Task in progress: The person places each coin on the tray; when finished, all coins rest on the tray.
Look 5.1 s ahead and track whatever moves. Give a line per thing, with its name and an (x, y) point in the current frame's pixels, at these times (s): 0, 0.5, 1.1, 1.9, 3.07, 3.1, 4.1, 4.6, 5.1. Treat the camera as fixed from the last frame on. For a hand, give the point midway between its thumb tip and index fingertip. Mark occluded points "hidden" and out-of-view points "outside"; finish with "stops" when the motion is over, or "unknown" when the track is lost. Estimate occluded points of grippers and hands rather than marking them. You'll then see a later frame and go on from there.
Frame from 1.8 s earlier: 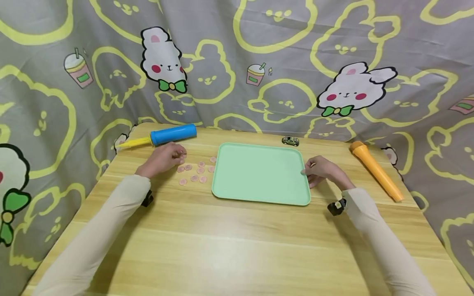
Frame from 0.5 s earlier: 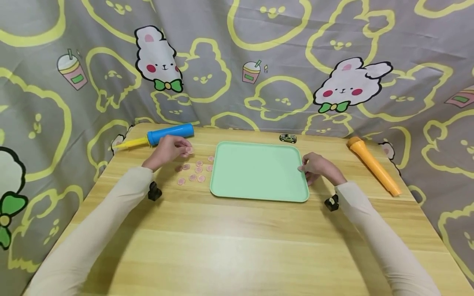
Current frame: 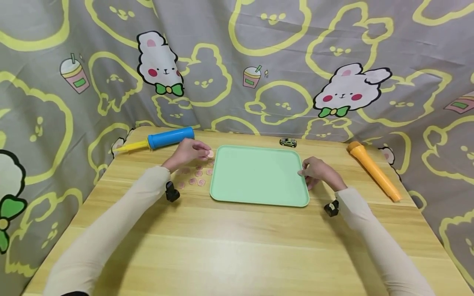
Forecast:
pink button-like coin: (210, 154) (225, 155) (238, 157) (240, 158) stops
pink button-like coin: (211, 162) (211, 162) (211, 162) (211, 162) (211, 162) (211, 162) (212, 160) (212, 158) (214, 151)
left hand: (209, 152) (225, 153) (236, 156) (234, 158) (214, 149) (214, 151) (213, 160) (212, 159) (215, 149)

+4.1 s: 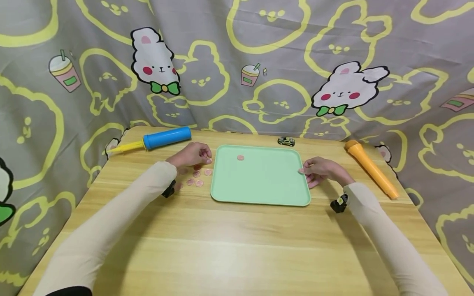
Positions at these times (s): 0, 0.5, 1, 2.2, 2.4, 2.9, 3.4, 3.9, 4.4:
pink button-like coin: (210, 160) (209, 158) (212, 151) (236, 160) (238, 163) stops
left hand: (211, 160) (210, 159) (213, 149) (235, 159) (237, 161) (239, 163) (239, 164) (239, 164) (235, 156)

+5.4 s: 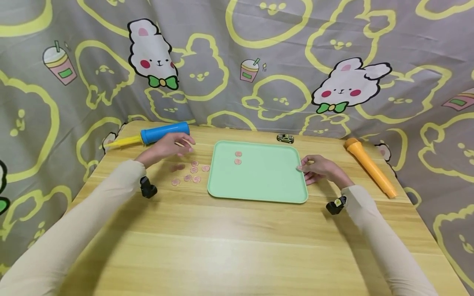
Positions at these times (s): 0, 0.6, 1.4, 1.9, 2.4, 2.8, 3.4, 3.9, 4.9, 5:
pink button-like coin: (173, 169) (171, 169) (172, 166) (172, 164) (172, 162) (169, 159) (197, 152) (214, 158) (236, 169) (237, 169)
left hand: (192, 147) (173, 167) (171, 164) (171, 161) (170, 161) (171, 157) (198, 149) (214, 155) (237, 169) (237, 169)

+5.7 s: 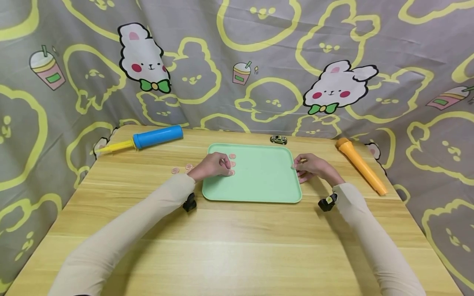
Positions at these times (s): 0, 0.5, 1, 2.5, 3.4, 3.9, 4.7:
pink button-like coin: (199, 171) (199, 171) (199, 171) (199, 171) (200, 171) (201, 168) (217, 161)
left hand: (230, 171) (231, 173) (227, 161) (202, 167) (203, 172) (203, 168) (216, 159)

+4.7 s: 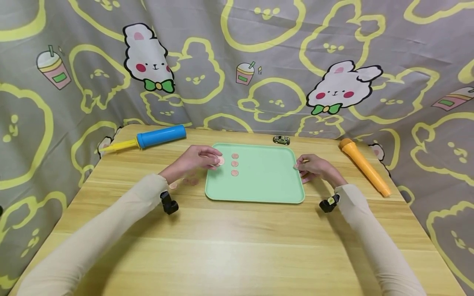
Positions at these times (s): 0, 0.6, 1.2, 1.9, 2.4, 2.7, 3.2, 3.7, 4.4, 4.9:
pink button-like coin: (220, 161) (226, 175) (233, 184) stops
left hand: (220, 159) (227, 174) (231, 184) (231, 181) (232, 181) (229, 175) (213, 159) (193, 154) (182, 166) (177, 168)

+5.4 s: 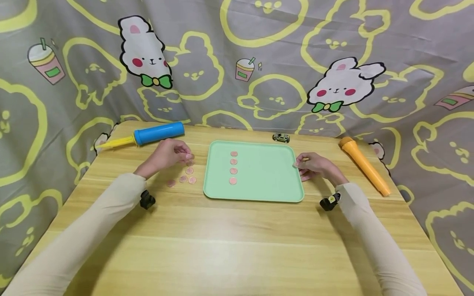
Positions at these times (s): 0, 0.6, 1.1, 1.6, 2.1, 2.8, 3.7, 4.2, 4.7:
pink button-like coin: (190, 157) (223, 170) (232, 190) stops
left hand: (189, 156) (223, 170) (232, 189) (232, 190) (231, 186) (198, 154) (184, 155) (188, 163) (187, 164)

